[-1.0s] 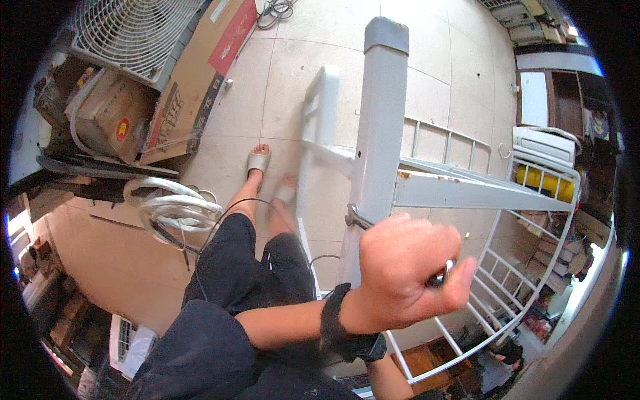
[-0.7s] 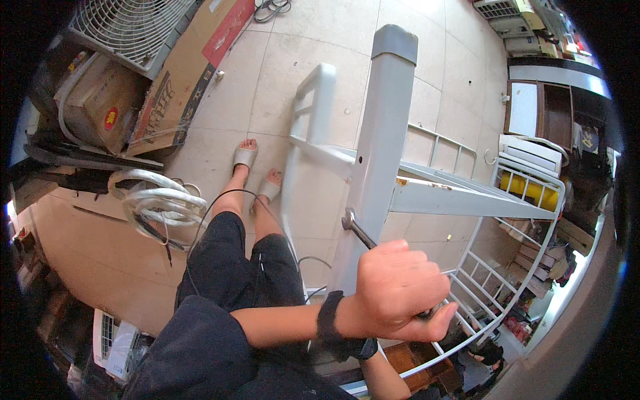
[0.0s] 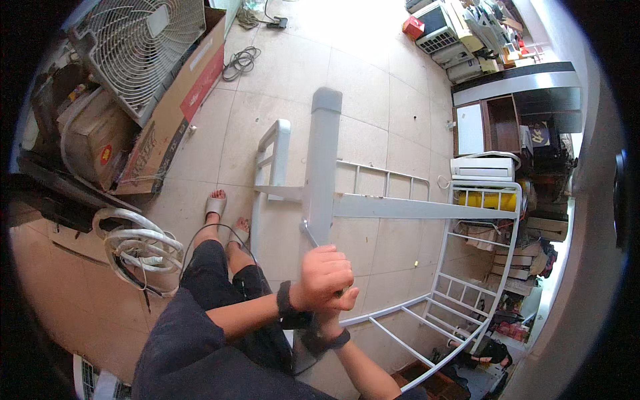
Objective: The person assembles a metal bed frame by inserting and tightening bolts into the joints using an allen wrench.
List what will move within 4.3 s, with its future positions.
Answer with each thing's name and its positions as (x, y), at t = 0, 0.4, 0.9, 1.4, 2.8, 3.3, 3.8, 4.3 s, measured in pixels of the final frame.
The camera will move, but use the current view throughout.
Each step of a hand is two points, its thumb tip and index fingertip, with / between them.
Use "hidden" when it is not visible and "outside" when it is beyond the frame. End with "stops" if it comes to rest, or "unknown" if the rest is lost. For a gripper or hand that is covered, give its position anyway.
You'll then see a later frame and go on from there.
silver wrench: (315, 244) (316, 248) (189, 239) (167, 327) outside outside outside outside
small dark pliers: hidden hidden (329, 246) (219, 366) outside hidden hidden hidden
left hand: (356, 289)/(339, 285) (351, 289)/(336, 286) (227, 232)/(221, 247) (176, 324)/(178, 329) outside outside outside outside
right hand: (327, 286)/(316, 282) (338, 279)/(326, 270) (330, 256)/(322, 255) (213, 375)/(218, 369) outside outside outside outside

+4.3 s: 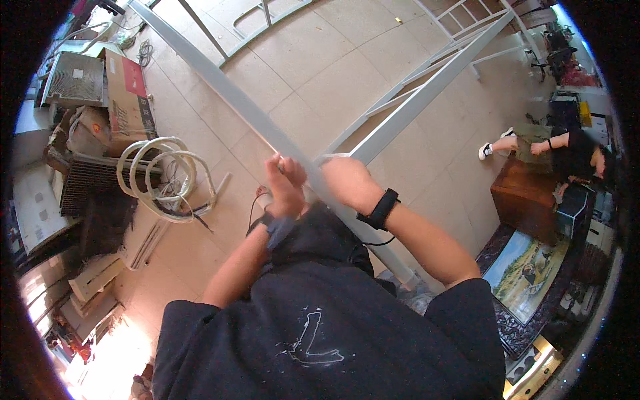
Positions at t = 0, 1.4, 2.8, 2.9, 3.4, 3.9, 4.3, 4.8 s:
silver wrench: (281, 166) (276, 158) (278, 154) (279, 154) (280, 152) (284, 171) (278, 168) (285, 171)
small dark pliers: hidden hidden hidden hidden (339, 173) (331, 188) hidden hidden
left hand: (276, 153)/(284, 178) (250, 125)/(258, 150) (268, 134)/(277, 162) (269, 135)/(278, 162) (270, 140)/(279, 165) (266, 143)/(267, 159) (265, 146)/(268, 163) (278, 157)/(282, 172)
right hand: (329, 177)/(331, 177) (333, 175)/(335, 176) (325, 171)/(327, 171) (325, 175)/(327, 174) (333, 179)/(336, 176) (311, 172)/(321, 185) (295, 147)/(306, 163) (294, 127)/(305, 145)

